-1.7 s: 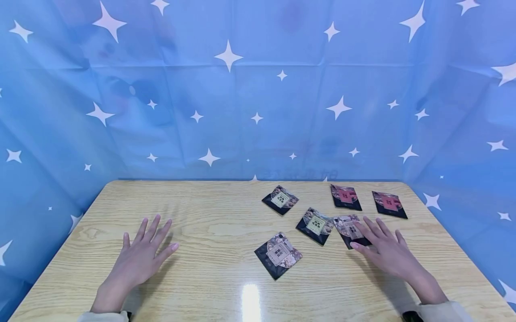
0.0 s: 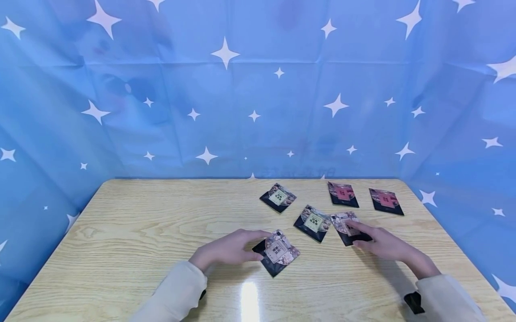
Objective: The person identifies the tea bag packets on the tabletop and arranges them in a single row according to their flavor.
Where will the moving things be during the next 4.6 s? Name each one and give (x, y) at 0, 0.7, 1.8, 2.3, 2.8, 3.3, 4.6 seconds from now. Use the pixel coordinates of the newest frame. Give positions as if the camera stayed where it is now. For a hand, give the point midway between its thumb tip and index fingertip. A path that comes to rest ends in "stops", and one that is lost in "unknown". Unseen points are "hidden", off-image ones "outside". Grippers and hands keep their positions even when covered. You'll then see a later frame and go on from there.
pink and black tea packet: (277, 253) (277, 253) (252, 246) (218, 240) (176, 241) (150, 245) (149, 244)
left hand: (275, 246) (290, 252) (263, 247) (229, 239) (186, 238) (162, 243) (157, 242)

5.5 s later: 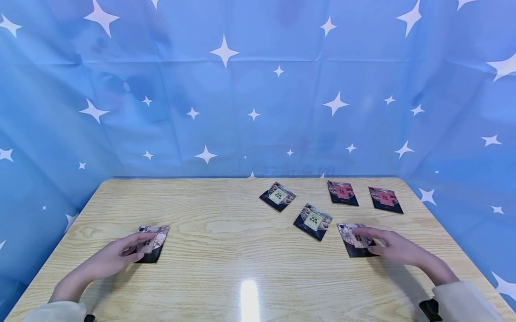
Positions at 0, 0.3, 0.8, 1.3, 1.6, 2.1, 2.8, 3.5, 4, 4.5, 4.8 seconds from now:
pink and black tea packet: (358, 240) (357, 249) (344, 260) (321, 262) (308, 260) (288, 254) (263, 247) (226, 243) (202, 243) (191, 244) (188, 245)
right hand: (365, 238) (364, 248) (354, 258) (331, 259) (318, 259) (297, 253) (269, 245) (233, 240) (208, 242) (199, 241) (195, 242)

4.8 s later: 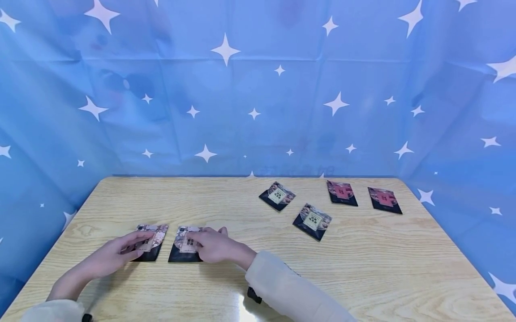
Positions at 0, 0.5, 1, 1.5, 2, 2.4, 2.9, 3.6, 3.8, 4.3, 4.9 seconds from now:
green and black tea packet: (277, 196) (277, 196) (277, 196) (277, 196) (277, 196) (275, 200) (266, 212) (246, 236) (241, 241) (237, 245) (237, 245)
right hand: (194, 241) (208, 227) (258, 196) (288, 191) (286, 193) (284, 198) (277, 211) (255, 233) (251, 238) (248, 240) (283, 215)

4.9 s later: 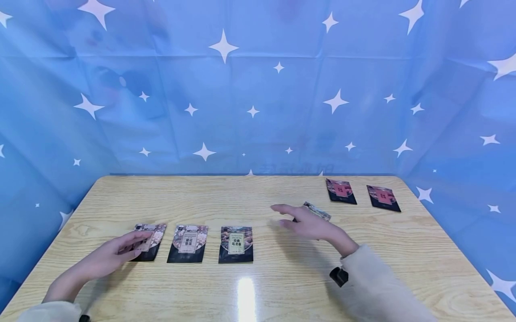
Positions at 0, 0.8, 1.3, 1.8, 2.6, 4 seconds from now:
green and black tea packet: (314, 216) (314, 216) (312, 220) (302, 225) (283, 242) (281, 243)
right hand: (282, 214) (325, 215) (323, 218) (311, 223) (293, 238) (342, 200)

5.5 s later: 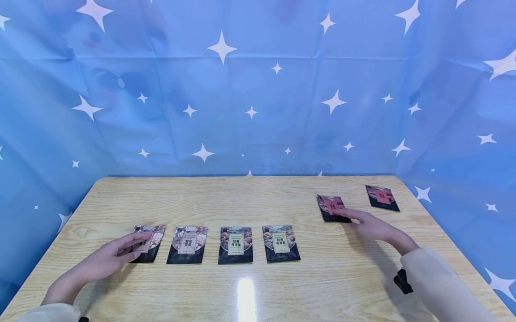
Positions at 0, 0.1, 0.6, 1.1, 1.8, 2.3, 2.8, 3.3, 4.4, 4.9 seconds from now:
red and black tea packet: (334, 208) (331, 212) (323, 228) (320, 239) stops
red and black tea packet: (382, 198) (382, 198) (382, 198) (382, 198) (382, 198) (382, 198) (382, 198) (382, 198) (381, 199) (380, 211)
right hand: (347, 218) (345, 222) (337, 240) (333, 253) (334, 253) (352, 233) (380, 213) (395, 206) (389, 205) (393, 216)

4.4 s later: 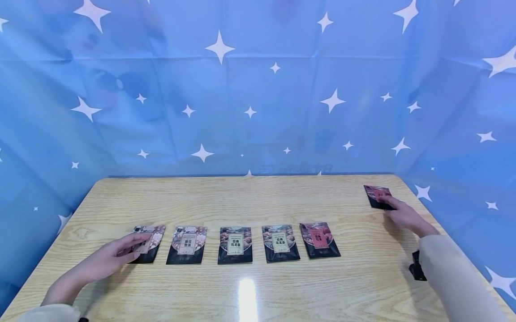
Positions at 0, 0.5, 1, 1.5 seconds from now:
red and black tea packet: (381, 198) (380, 210) (369, 227) (357, 239)
right hand: (389, 205) (393, 215) (383, 236) (372, 249)

